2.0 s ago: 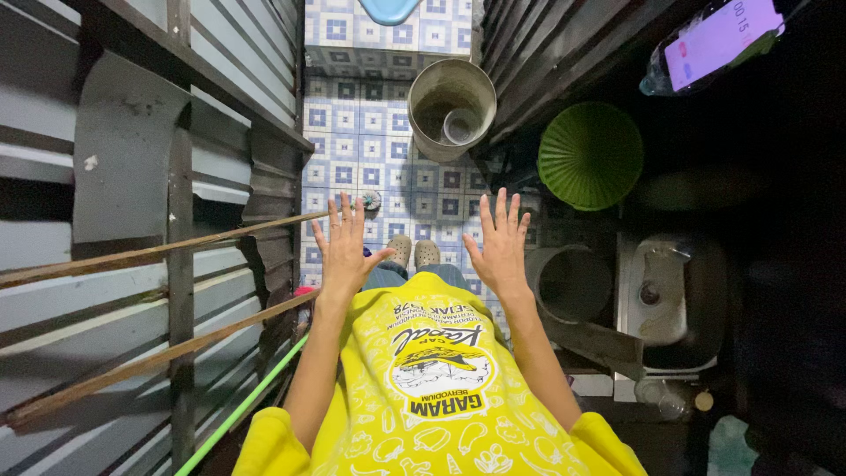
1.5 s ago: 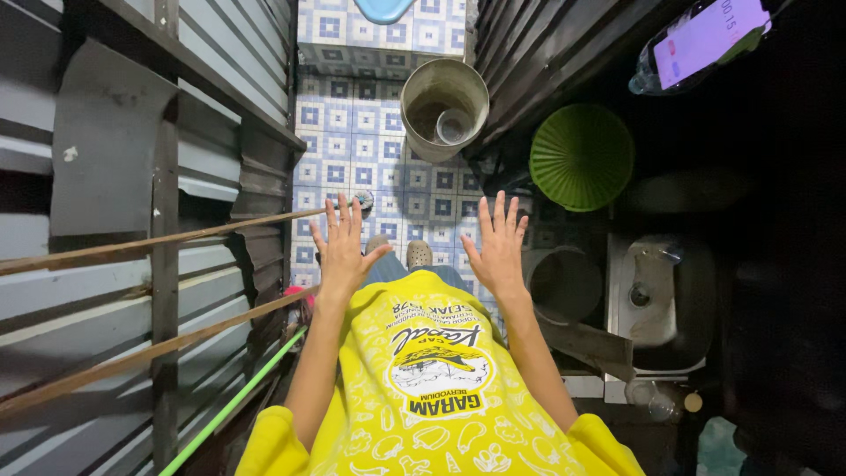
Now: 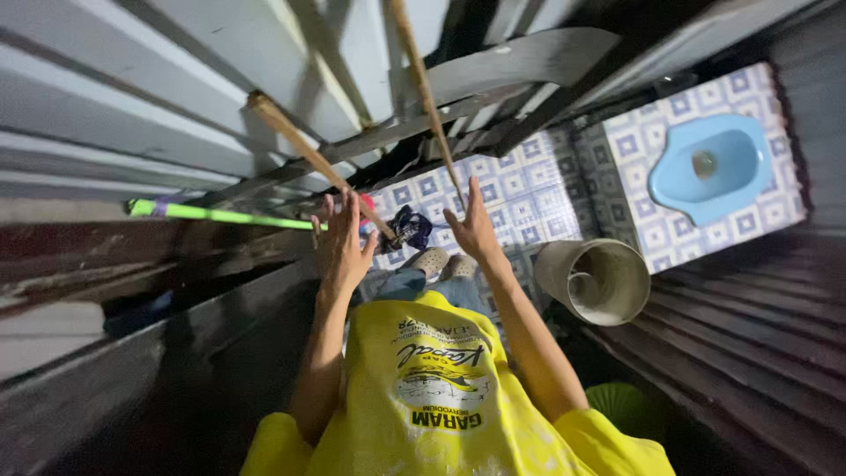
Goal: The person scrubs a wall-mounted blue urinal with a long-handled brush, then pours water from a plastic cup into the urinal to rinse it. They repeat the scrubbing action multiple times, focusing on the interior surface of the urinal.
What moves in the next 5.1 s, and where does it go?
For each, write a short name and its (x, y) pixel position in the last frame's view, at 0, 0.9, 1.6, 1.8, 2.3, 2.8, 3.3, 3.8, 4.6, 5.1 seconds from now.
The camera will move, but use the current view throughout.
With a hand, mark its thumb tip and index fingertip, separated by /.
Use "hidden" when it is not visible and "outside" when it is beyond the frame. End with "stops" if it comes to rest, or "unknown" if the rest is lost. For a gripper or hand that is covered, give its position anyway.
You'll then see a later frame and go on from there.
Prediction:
long wooden-handled toilet brush: (435, 119) (571, 226) (578, 390) (576, 386) (552, 344) (564, 255) (584, 183) (588, 123) (622, 63) (632, 57)
left hand: (375, 235)/(352, 194) (388, 254)/(368, 216) (477, 316)/(473, 282) (508, 311)/(499, 305) (541, 315)/(538, 308) (553, 265)/(549, 267) (570, 202)/(567, 207) (576, 147)/(570, 150) (607, 88)/(599, 70) (615, 85)/(612, 64)
right hand: (445, 211)/(473, 178) (500, 229)/(497, 221) (590, 402)/(585, 390) (595, 433)/(587, 414) (556, 416)/(543, 401) (532, 325)/(529, 335) (580, 240)/(569, 246) (580, 176)/(565, 178) (612, 97)/(604, 102) (618, 93)/(611, 96)

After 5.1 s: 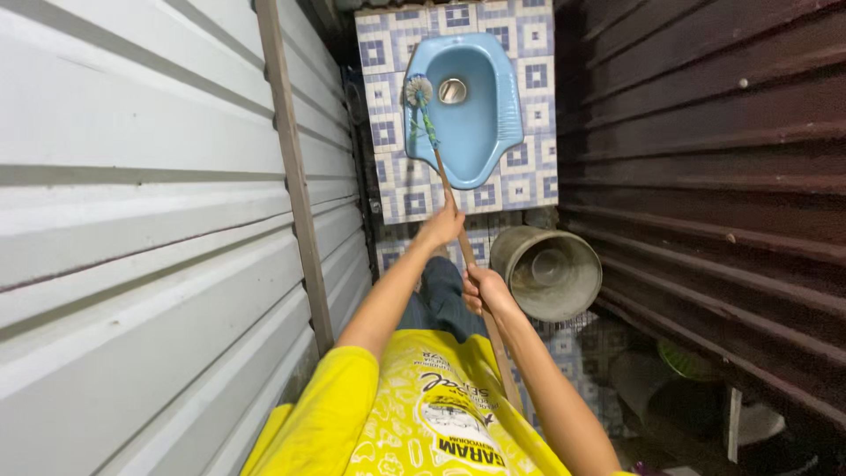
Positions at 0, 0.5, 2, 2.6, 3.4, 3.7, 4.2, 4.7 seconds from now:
long wooden-handled toilet brush: (453, 212) (450, 217) (446, 231) (474, 180) (487, 183) (473, 203) (474, 207) (462, 206)
left hand: (461, 208)/(441, 185) (462, 233)/(461, 215) (460, 259)/(460, 244) (473, 163)/(473, 152) (485, 170)/(484, 160) (483, 230)/(482, 220) (485, 228)/(480, 216) (474, 227)/(468, 216)
right hand: (471, 264)/(467, 276) (472, 286)/(471, 304) (474, 312)/(473, 330) (489, 209)/(484, 222) (501, 216)/(497, 230) (503, 277)/(500, 293) (502, 282)/(500, 298) (494, 282)/(492, 297)

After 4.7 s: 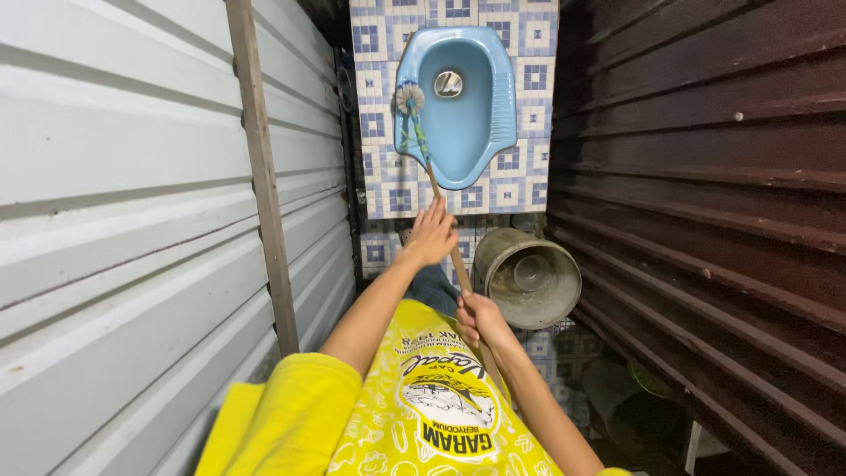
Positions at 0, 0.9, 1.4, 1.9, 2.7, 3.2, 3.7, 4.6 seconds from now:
long wooden-handled toilet brush: (443, 212) (424, 240) (425, 246) (420, 222) (466, 137) (486, 133) (415, 175) (438, 225)
left hand: (454, 232)/(450, 220) (442, 256)/(438, 242) (445, 268)/(441, 250) (439, 243)/(436, 225) (466, 121)/(460, 96) (491, 123)/(487, 99) (425, 187)/(418, 168) (454, 241)/(444, 210)
right hand: (468, 293)/(464, 308) (465, 315)/(455, 326) (468, 331)/(460, 342) (459, 303)/(451, 313) (479, 169)/(473, 181) (497, 168)/(490, 177) (443, 244)/(439, 257) (470, 295)/(467, 310)

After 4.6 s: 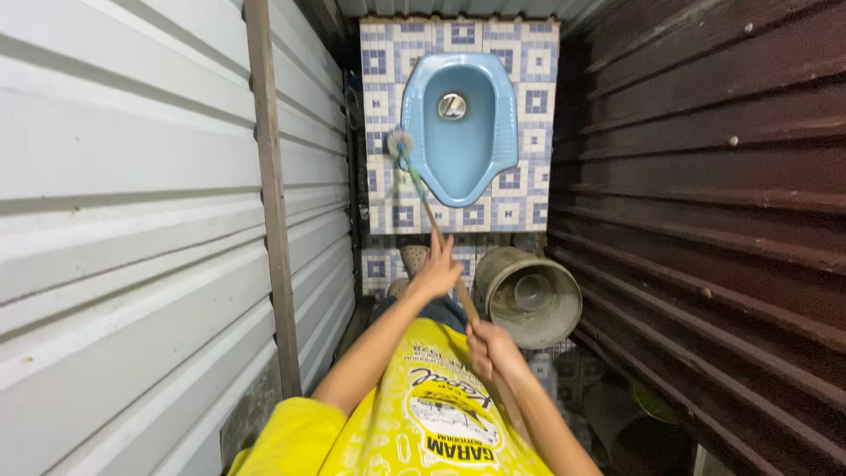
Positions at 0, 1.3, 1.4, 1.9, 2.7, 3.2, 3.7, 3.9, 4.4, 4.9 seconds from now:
long wooden-handled toilet brush: (443, 247) (469, 235) (466, 228) (451, 242) (452, 233) (460, 241) (449, 236) (442, 225) (438, 224) (447, 211)
left hand: (459, 264)/(449, 233) (472, 273)/(476, 266) (486, 268)/(474, 267) (467, 241)/(457, 242) (462, 257)/(462, 256) (473, 236)/(461, 233) (457, 226)/(447, 222) (459, 258)/(451, 254) (451, 248)/(450, 248) (463, 229)/(457, 225)
right hand: (474, 319)/(471, 334) (491, 317)/(487, 329) (491, 323)/(488, 336) (469, 292)/(470, 302) (469, 303)/(468, 317) (472, 285)/(474, 301) (460, 274)/(462, 286) (466, 307)/(468, 321) (464, 302)/(466, 316) (463, 280)/(463, 291)

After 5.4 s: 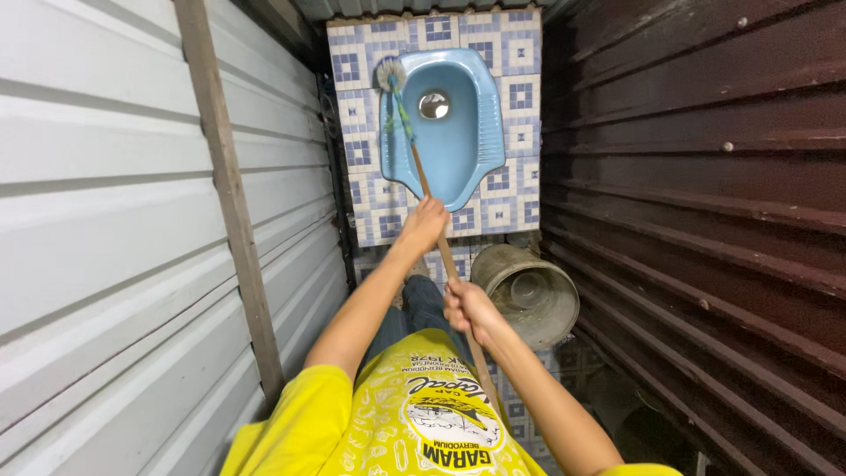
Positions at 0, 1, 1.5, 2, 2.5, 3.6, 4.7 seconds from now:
long wooden-handled toilet brush: (431, 205) (417, 224) (419, 284) (475, 350) (481, 378) outside outside
left hand: (440, 222)/(442, 220) (435, 243)/(431, 240) (439, 310)/(434, 306) (482, 376)/(477, 368) (492, 391)/(492, 386) outside outside
right hand: (451, 280)/(452, 292) (438, 304)/(440, 317) (437, 376)/(439, 388) (473, 441)/(474, 455) (484, 455)/(486, 467) outside outside

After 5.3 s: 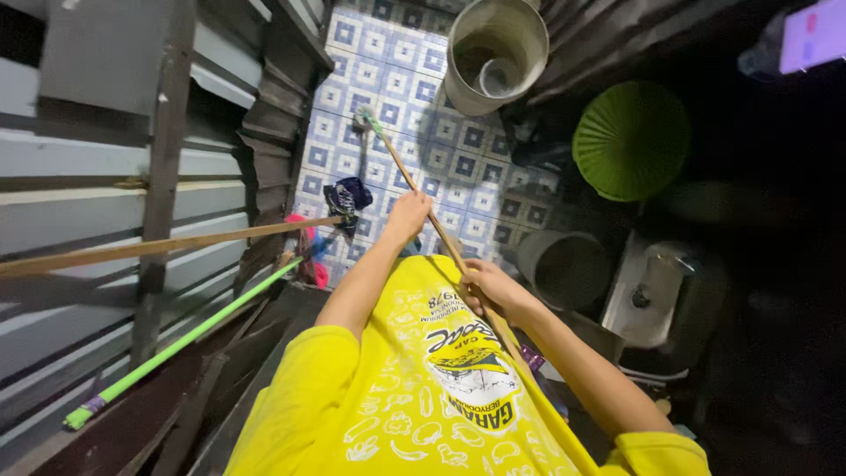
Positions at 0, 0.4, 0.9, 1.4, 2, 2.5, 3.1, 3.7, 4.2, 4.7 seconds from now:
long wooden-handled toilet brush: (431, 218) (461, 226) (470, 290) (215, 184) (42, 14) outside outside outside outside hidden
left hand: (423, 212)/(427, 204) (439, 208)/(437, 200) (377, 217)/(363, 190) (226, 202)/(192, 178) (159, 151)/(124, 122) (173, 138)/(140, 107) (203, 142)/(176, 111) (229, 143)/(208, 111) (249, 91)/(236, 56) outside
right hand: (464, 277)/(455, 269) (484, 259)/(469, 248) (532, 233)/(506, 217) (344, 137)/(348, 132) (259, 81)/(263, 77) (232, 70)/(238, 66) (271, 82)/(281, 56) (348, 118)/(362, 96) (361, 95)/(379, 74) (360, 17)/(385, 4)

